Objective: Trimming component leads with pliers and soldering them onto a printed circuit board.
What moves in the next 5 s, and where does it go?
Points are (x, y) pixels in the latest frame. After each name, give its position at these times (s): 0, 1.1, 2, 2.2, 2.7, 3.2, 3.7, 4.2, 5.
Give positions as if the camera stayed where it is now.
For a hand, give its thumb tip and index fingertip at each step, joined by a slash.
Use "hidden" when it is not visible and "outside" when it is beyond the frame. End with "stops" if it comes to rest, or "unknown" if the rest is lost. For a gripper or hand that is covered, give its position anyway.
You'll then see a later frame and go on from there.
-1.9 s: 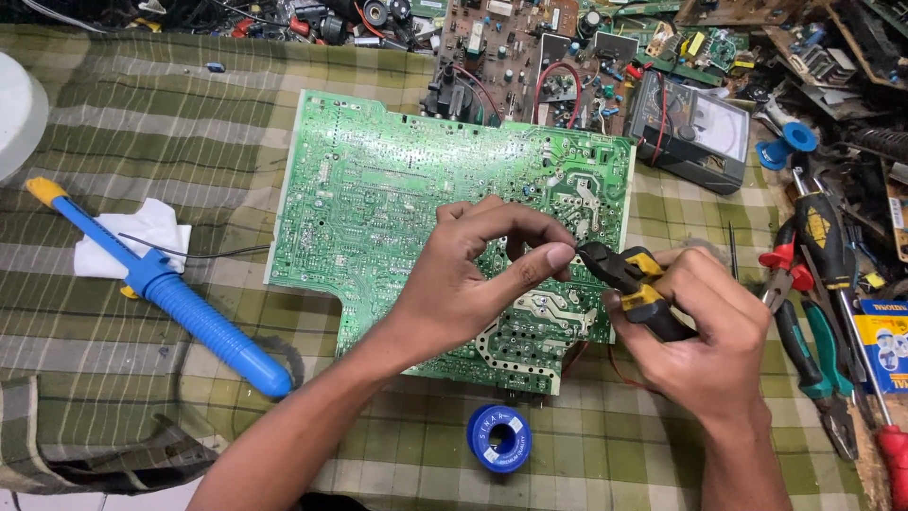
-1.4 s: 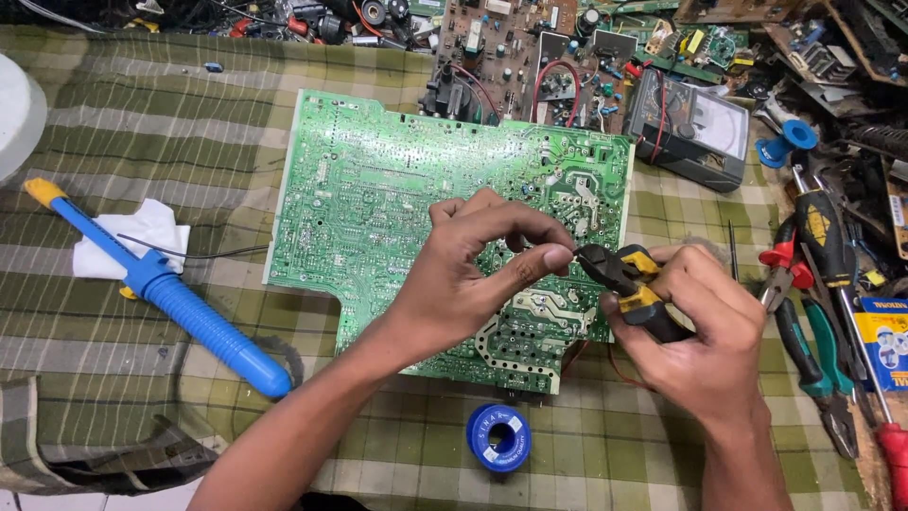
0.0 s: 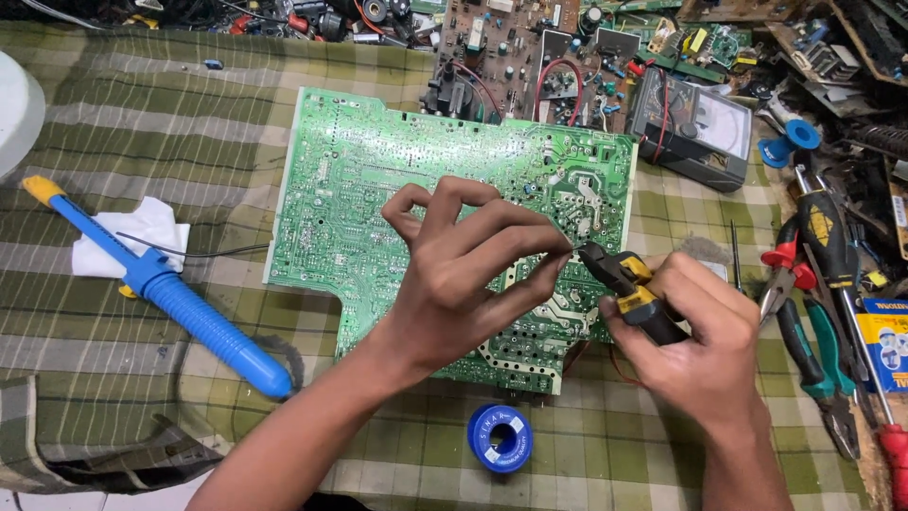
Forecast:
right hand: (607, 295)/(639, 309) (604, 294)/(640, 311) (604, 294)/(642, 311) (603, 295)/(640, 308) (604, 294)/(642, 311) (603, 299)/(658, 327) (603, 295)/(641, 312) (602, 297)/(649, 319) (599, 299)/(640, 323)

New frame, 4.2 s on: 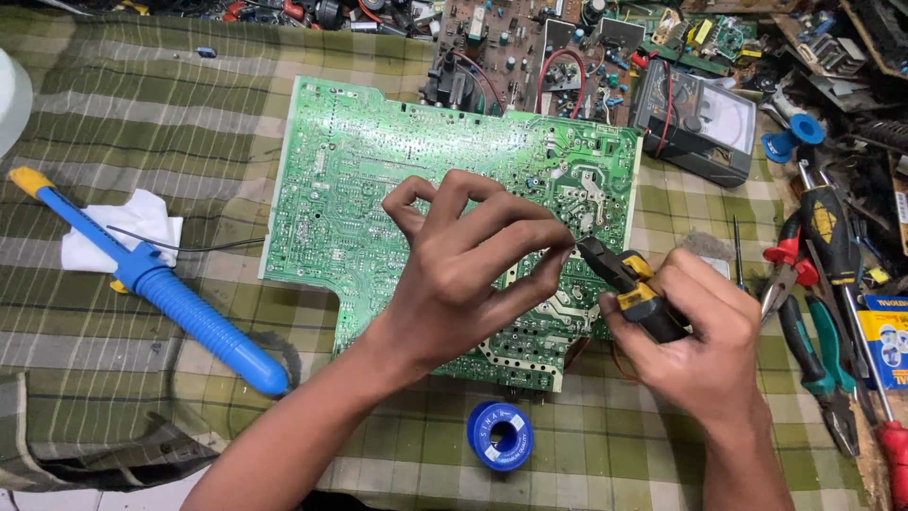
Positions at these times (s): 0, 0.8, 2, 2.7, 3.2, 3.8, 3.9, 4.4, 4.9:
right hand: (606, 293)/(654, 316) (603, 295)/(645, 320) (618, 302)/(657, 329) (619, 287)/(646, 305) (618, 280)/(647, 302) (618, 280)/(645, 295) (616, 281)/(642, 292) (613, 282)/(648, 302) (614, 282)/(650, 306)

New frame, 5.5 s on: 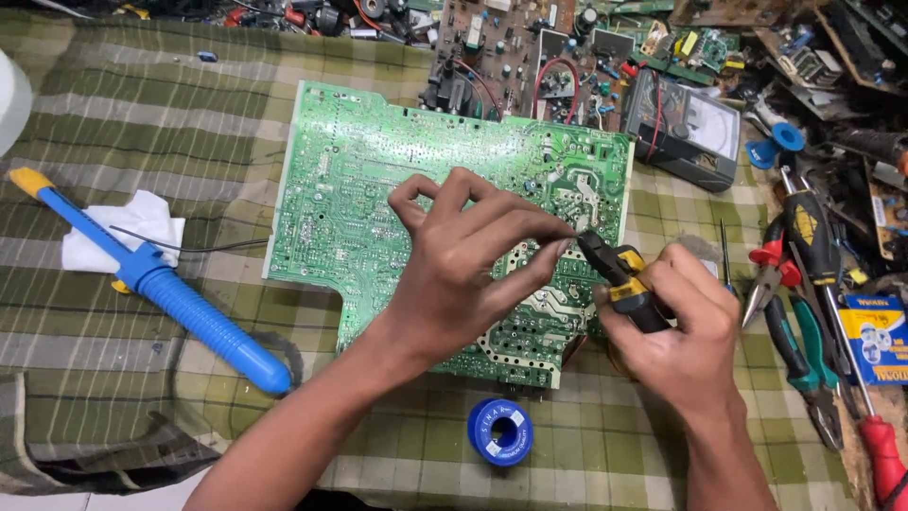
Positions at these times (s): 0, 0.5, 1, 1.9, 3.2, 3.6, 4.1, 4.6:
yellow and black cutting pliers: (624, 277) (623, 281) (639, 282) (753, 229) (641, 271) (640, 271) (637, 277) (646, 290)
tiny electronic component with wire leads: (575, 237) (575, 245) (569, 244) hidden (580, 242) (582, 242) (584, 243) (588, 258)
left hand: (569, 251)/(560, 231) (576, 259)/(563, 245) (563, 259)/(562, 241) (565, 255)/(557, 243) (569, 242)/(571, 230) (569, 249)/(568, 226) (577, 251)/(572, 235) (579, 257)/(577, 256)
right hand: (601, 289)/(634, 300) (601, 292)/(633, 297) (639, 280)/(660, 304) (714, 238)/(737, 266) (618, 286)/(647, 280) (608, 287)/(643, 280) (607, 288)/(644, 292) (639, 289)/(655, 257)

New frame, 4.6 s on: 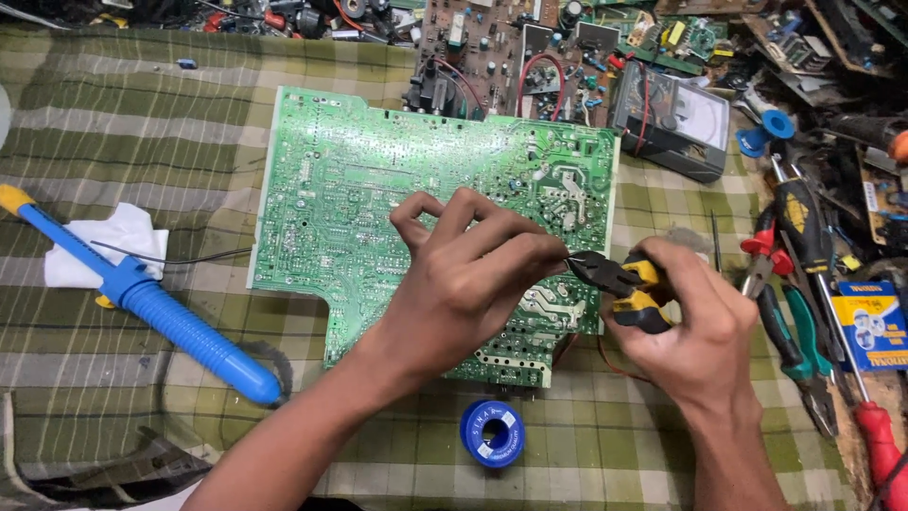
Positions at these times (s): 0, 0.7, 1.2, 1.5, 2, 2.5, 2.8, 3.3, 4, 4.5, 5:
yellow and black cutting pliers: (631, 287) (678, 256) (632, 269) (667, 269) (631, 275) stops
left hand: (558, 258)/(556, 257) (550, 265)/(550, 246) (533, 264)/(566, 241) (547, 265)/(546, 249) (558, 273)/(554, 246) (562, 275)/(559, 251) (558, 270)/(560, 249) (560, 273)/(557, 250) (555, 274)/(554, 254) (561, 277)/(558, 253) (560, 280)/(558, 256)
right hand: (624, 285)/(639, 254) (638, 256)/(691, 280) (633, 286)/(649, 283) (625, 280)/(678, 289) (599, 299)/(639, 289) (596, 299)/(638, 293) (597, 299)/(637, 293) (599, 298)/(635, 291) (595, 296)/(635, 294) (604, 295)/(656, 313) (598, 296)/(642, 296)

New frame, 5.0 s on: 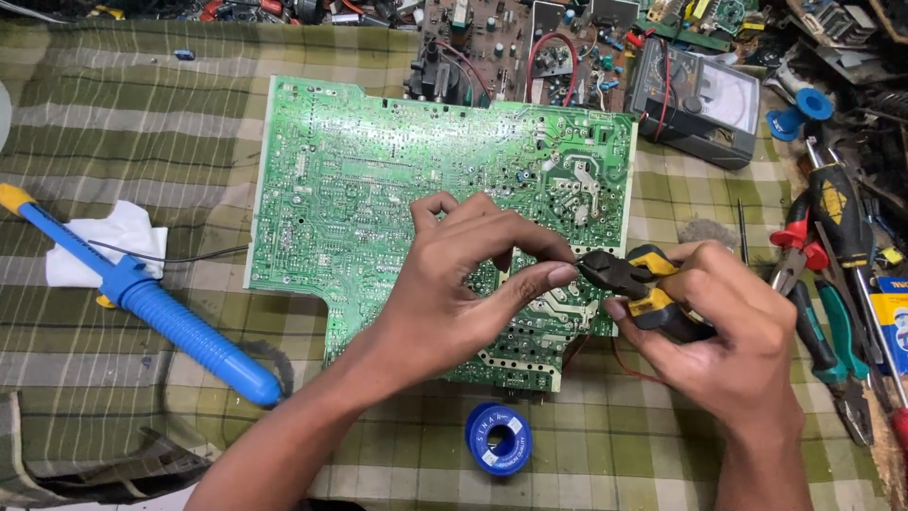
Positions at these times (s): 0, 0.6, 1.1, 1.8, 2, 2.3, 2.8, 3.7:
yellow and black cutting pliers: (645, 285) (643, 286) (643, 283) (642, 286) (642, 288) (640, 287) (630, 291) (636, 303)
right hand: (611, 300)/(659, 302) (613, 302)/(659, 304) (610, 303)/(662, 303) (612, 304)/(661, 310) (612, 306)/(659, 308) (612, 305)/(666, 318) (596, 308)/(640, 307) (608, 312)/(662, 331)

